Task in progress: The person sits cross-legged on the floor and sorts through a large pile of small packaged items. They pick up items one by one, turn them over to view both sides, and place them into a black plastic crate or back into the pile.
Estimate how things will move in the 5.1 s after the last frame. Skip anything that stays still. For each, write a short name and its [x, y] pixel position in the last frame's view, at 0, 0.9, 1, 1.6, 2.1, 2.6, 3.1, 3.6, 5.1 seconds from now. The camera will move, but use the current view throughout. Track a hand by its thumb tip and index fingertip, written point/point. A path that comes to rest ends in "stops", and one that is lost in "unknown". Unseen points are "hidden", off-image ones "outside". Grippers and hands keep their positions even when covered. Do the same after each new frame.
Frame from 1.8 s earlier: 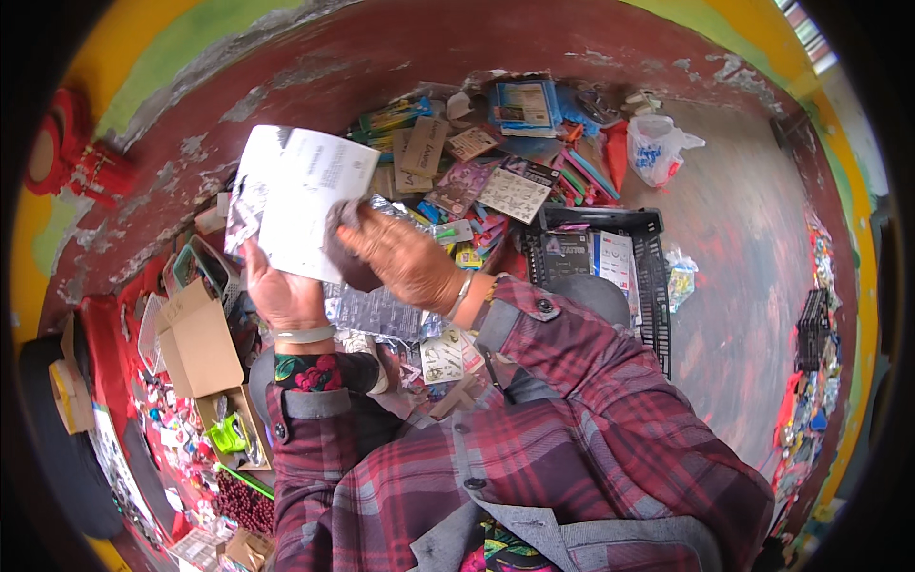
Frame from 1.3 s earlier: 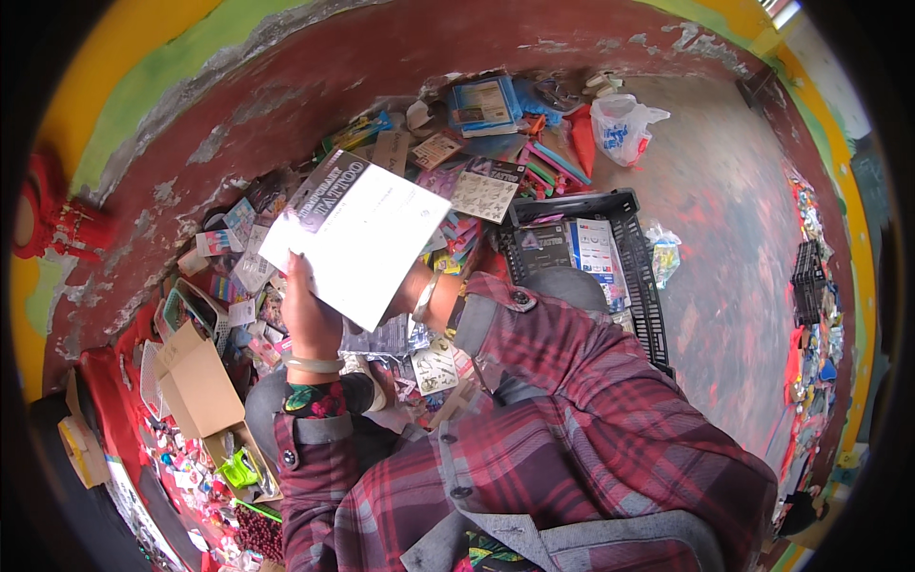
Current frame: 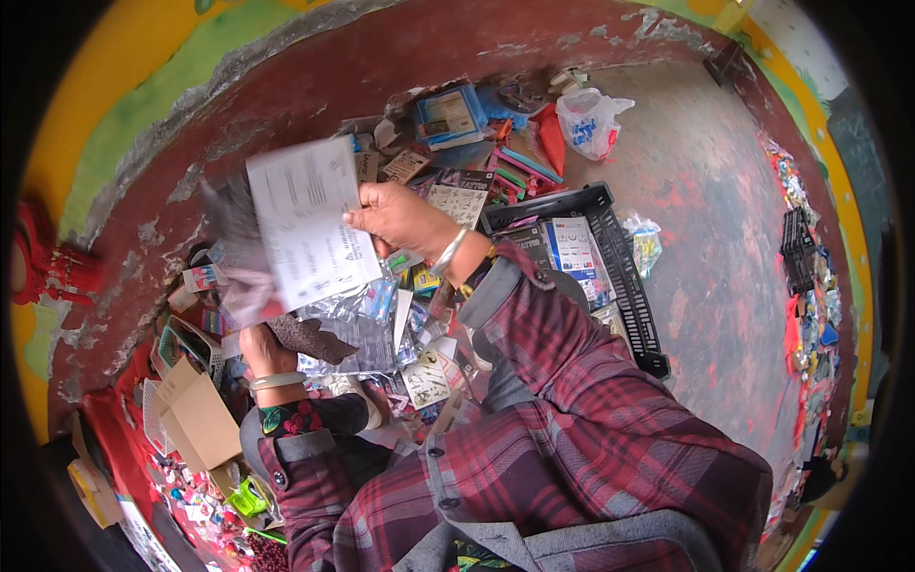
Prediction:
tattoo packet with white printed back: [293, 229] [293, 229] [316, 197] [654, 324] [643, 354] [576, 308] [534, 273] [524, 264] [515, 252]
grey-brown cloth: [307, 337] [305, 331] [303, 328] [268, 344] [230, 350] [228, 366] [229, 384] [237, 385] [235, 360]
left hand: [249, 293]/[266, 285] [248, 294]/[267, 286] [245, 294]/[268, 288] [206, 309]/[223, 303] [186, 337]/[195, 322] [182, 349]/[191, 338] [180, 360]/[192, 351] [183, 358]/[197, 352] [186, 336]/[199, 332]
right hand: [346, 213]/[341, 219] [338, 220]/[342, 231] [366, 192]/[364, 201] [655, 333]/[652, 331] [642, 361]/[637, 361] [571, 335]/[573, 326] [539, 304]/[540, 295] [529, 314]/[538, 310] [465, 127]/[467, 127]

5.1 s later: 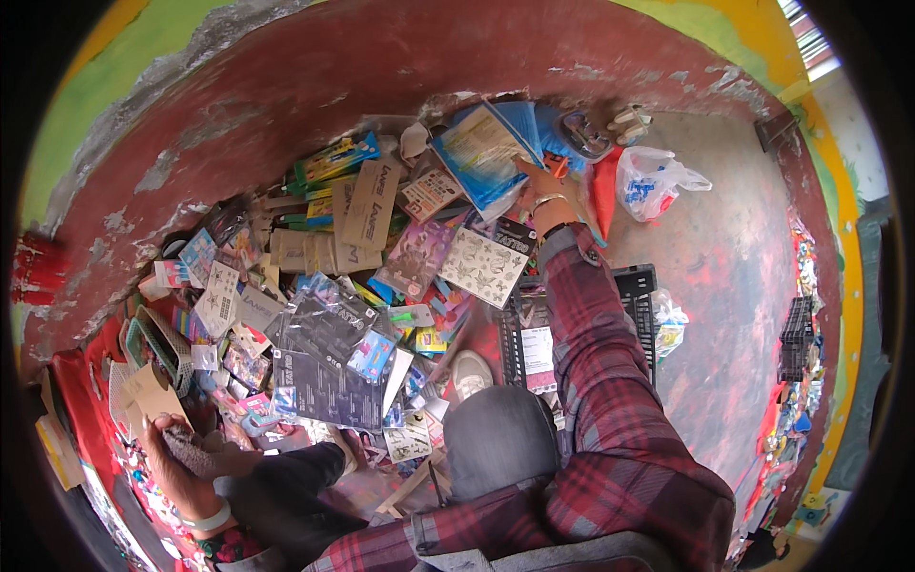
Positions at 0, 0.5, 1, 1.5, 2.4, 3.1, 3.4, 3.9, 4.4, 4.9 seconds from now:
grey-brown cloth: [207, 458] [315, 461] [301, 485] [307, 469] [319, 441] [307, 460] [311, 462] [315, 452] [308, 448] [280, 432]
blue and white plastic packet: [483, 154] [380, 325] [301, 414] [324, 384] [327, 354] [325, 345] [304, 340] [319, 349] [357, 301] [305, 305]
left hand: [147, 426]/[162, 423] [329, 400]/[303, 363] [290, 450]/[304, 406] [302, 412]/[295, 387] [282, 380]/[295, 373] [275, 408]/[281, 405] [285, 398]/[295, 392] [307, 391]/[316, 403] [299, 386]/[307, 373] [234, 369]/[239, 376]
right hand: [514, 160]/[516, 160] [354, 292]/[377, 282] [265, 439]/[259, 416] [296, 400]/[275, 340] [327, 405]/[329, 388] [320, 382]/[336, 375] [296, 398]/[276, 353] [339, 386]/[334, 336] [401, 318]/[394, 283] [368, 349]/[353, 306]

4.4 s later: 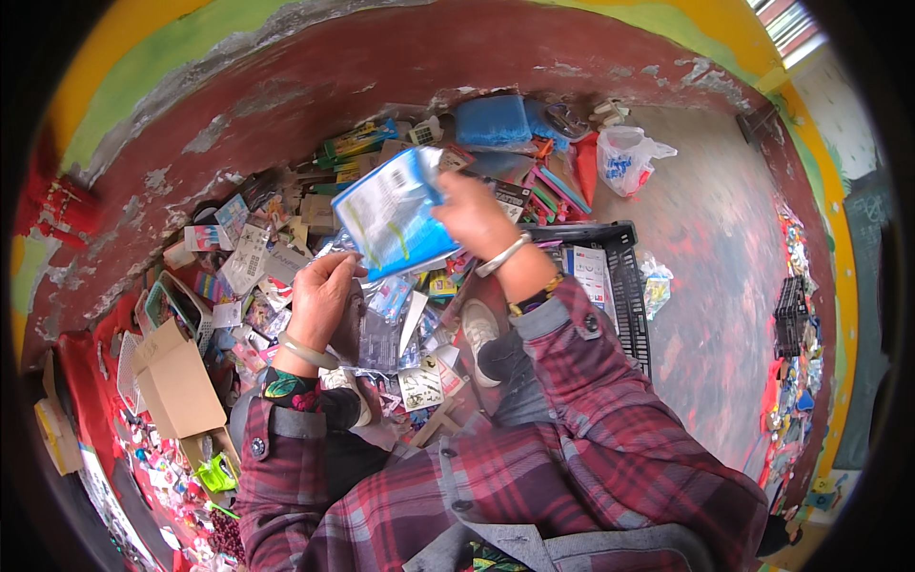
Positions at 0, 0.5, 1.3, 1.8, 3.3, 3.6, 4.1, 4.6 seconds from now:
grey-brown cloth: [346, 326] [324, 308] [345, 334] [352, 328] [287, 332] [286, 338] [304, 330] [306, 333]
blue and white plastic packet: [396, 214] [356, 206] [647, 197] [648, 219] stops
tattoo packet with black designs on cream: [508, 203] [508, 203] [508, 203] [508, 203] [274, 246] [267, 253] [293, 247] [295, 250]
left hand: [351, 260]/[356, 258] [296, 245]/[298, 252] [347, 271]/[355, 277] [355, 270]/[366, 271] [267, 268]/[276, 268] [259, 276]/[266, 278] [282, 273]/[282, 272] [284, 279]/[286, 278]
right hand: [436, 208]/[431, 186] [417, 211]/[405, 191] [656, 202]/[646, 207] [512, 210]/[519, 214] [428, 256]/[432, 260] [487, 197]/[487, 201] [517, 175]/[515, 176] [554, 201]/[550, 193]

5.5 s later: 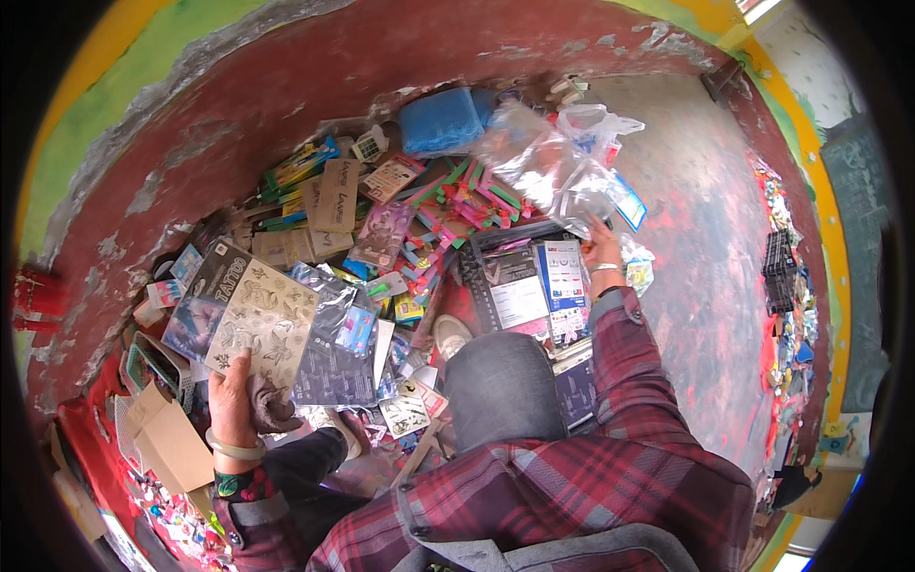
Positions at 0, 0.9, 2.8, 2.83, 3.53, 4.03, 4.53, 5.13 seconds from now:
grey-brown cloth: [273, 406] [268, 405] [284, 380] [284, 382] [302, 397] [285, 412] [281, 397] [282, 393]
tattoo packet with black designs on cream: [244, 315] [248, 316] [293, 282] [293, 281] [288, 245] [283, 243] [259, 246] [256, 244]
clear plastic sleeve: [548, 167] [630, 237] stops
red and white packet with Chinese text: hidden hidden [282, 220] [278, 226] [298, 305] [293, 315] [268, 306] [264, 298]
left hand: [242, 352]/[252, 354] [236, 353]/[241, 349] [262, 333]/[271, 324] [264, 333]/[272, 324] [256, 330]/[279, 318] [254, 338]/[268, 317] [230, 326]/[253, 311] [229, 327]/[252, 306]
right hand: [590, 227]/[591, 214] [446, 187]/[447, 193] [335, 225]/[332, 224] [333, 232]/[331, 231] [359, 264]/[339, 257] [361, 266]/[319, 258] [315, 343]/[295, 306] [313, 339]/[295, 299]

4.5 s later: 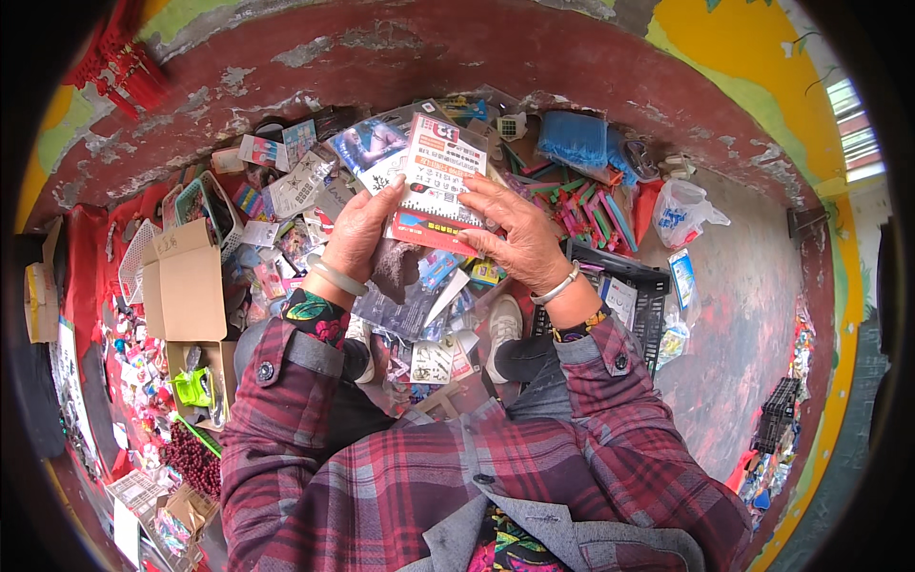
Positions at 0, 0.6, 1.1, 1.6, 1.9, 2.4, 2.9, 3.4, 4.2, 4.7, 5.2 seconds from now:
grey-brown cloth: [397, 269] [401, 266] [399, 266] [400, 260] [395, 261] [403, 261] [408, 266] [404, 261] [368, 257] [374, 258] [372, 266]
tattoo packet with black designs on cream: [379, 154] [376, 152] [376, 169] [424, 185] [404, 186] [408, 168] [399, 164] [390, 151] [377, 181] [388, 180] [392, 190]
red and white packet with Chinese text: [442, 186] [444, 178] [440, 192] [469, 165] [546, 140] [500, 168] [485, 170] [483, 160] [601, 172] [576, 208] [571, 189]
left hand: [397, 181]/[416, 185] [395, 182]/[416, 181] [395, 184]/[418, 188] [397, 185]/[413, 196] [391, 190]/[402, 204] [410, 190]/[421, 198] [427, 197]/[440, 195] [416, 195]/[427, 185] [371, 193]/[378, 191] [377, 201]/[383, 196] [375, 210]/[379, 205]
right hand: [466, 236]/[465, 199] [469, 231]/[472, 193] [467, 237]/[462, 195] [511, 200]/[510, 177] [602, 162]/[590, 151] [562, 170]/[551, 161] [548, 172]/[536, 162] [548, 174]/[533, 157] [631, 166]/[624, 167] [595, 205]/[612, 189] [594, 195]/[603, 182]

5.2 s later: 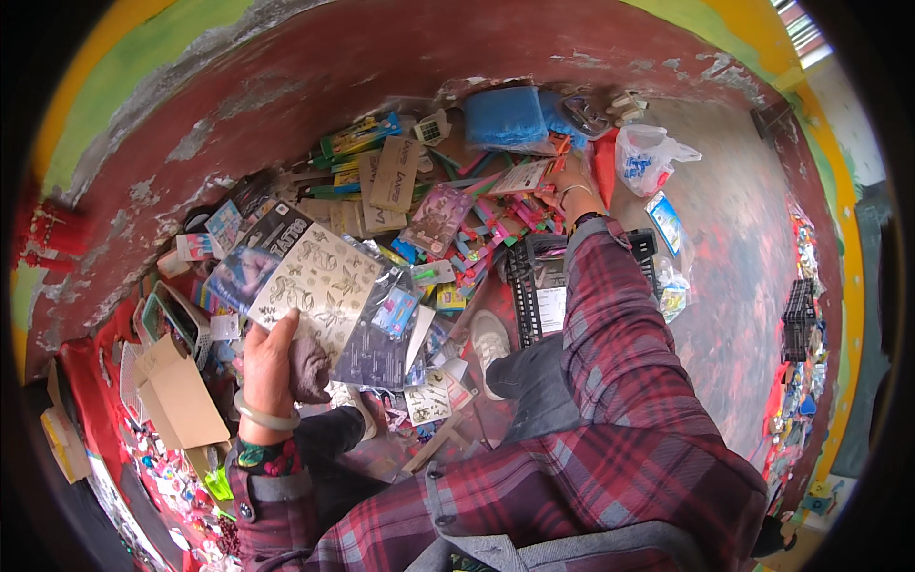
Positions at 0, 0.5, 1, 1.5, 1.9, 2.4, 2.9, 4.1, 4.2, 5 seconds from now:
grey-brown cloth: [309, 368] [321, 370] [316, 371] [317, 368] [317, 358] [322, 360] stops
tattoo packet with black designs on cream: [300, 280] [315, 275] [307, 278] [304, 273] [297, 272] [299, 273] [303, 277] [290, 269] [286, 266] [310, 269]
red and white packet with Chinese text: [518, 179] [623, 166] [658, 221] stops
purple cartoon packet: [436, 219] [436, 219] [436, 219] [442, 197] [388, 133] [294, 349] [301, 327] [215, 498] [207, 512] [253, 322]
left hand: [289, 311]/[295, 299] [301, 313]/[308, 302] [297, 317]/[301, 301] [298, 315]/[305, 302] [300, 301]/[307, 285] [308, 300]/[317, 289] [314, 301]/[324, 296] [305, 302]/[321, 296] [304, 301]/[318, 296] [311, 303]/[321, 289]
right hand: [546, 176]/[553, 157] [631, 180]/[624, 178] [453, 216]/[463, 231] [457, 201]/[464, 204] [445, 138]/[443, 132] [428, 248]/[428, 228] [424, 233]/[422, 221] [411, 276]/[407, 273] [407, 281]/[407, 272] [443, 208]/[441, 195]

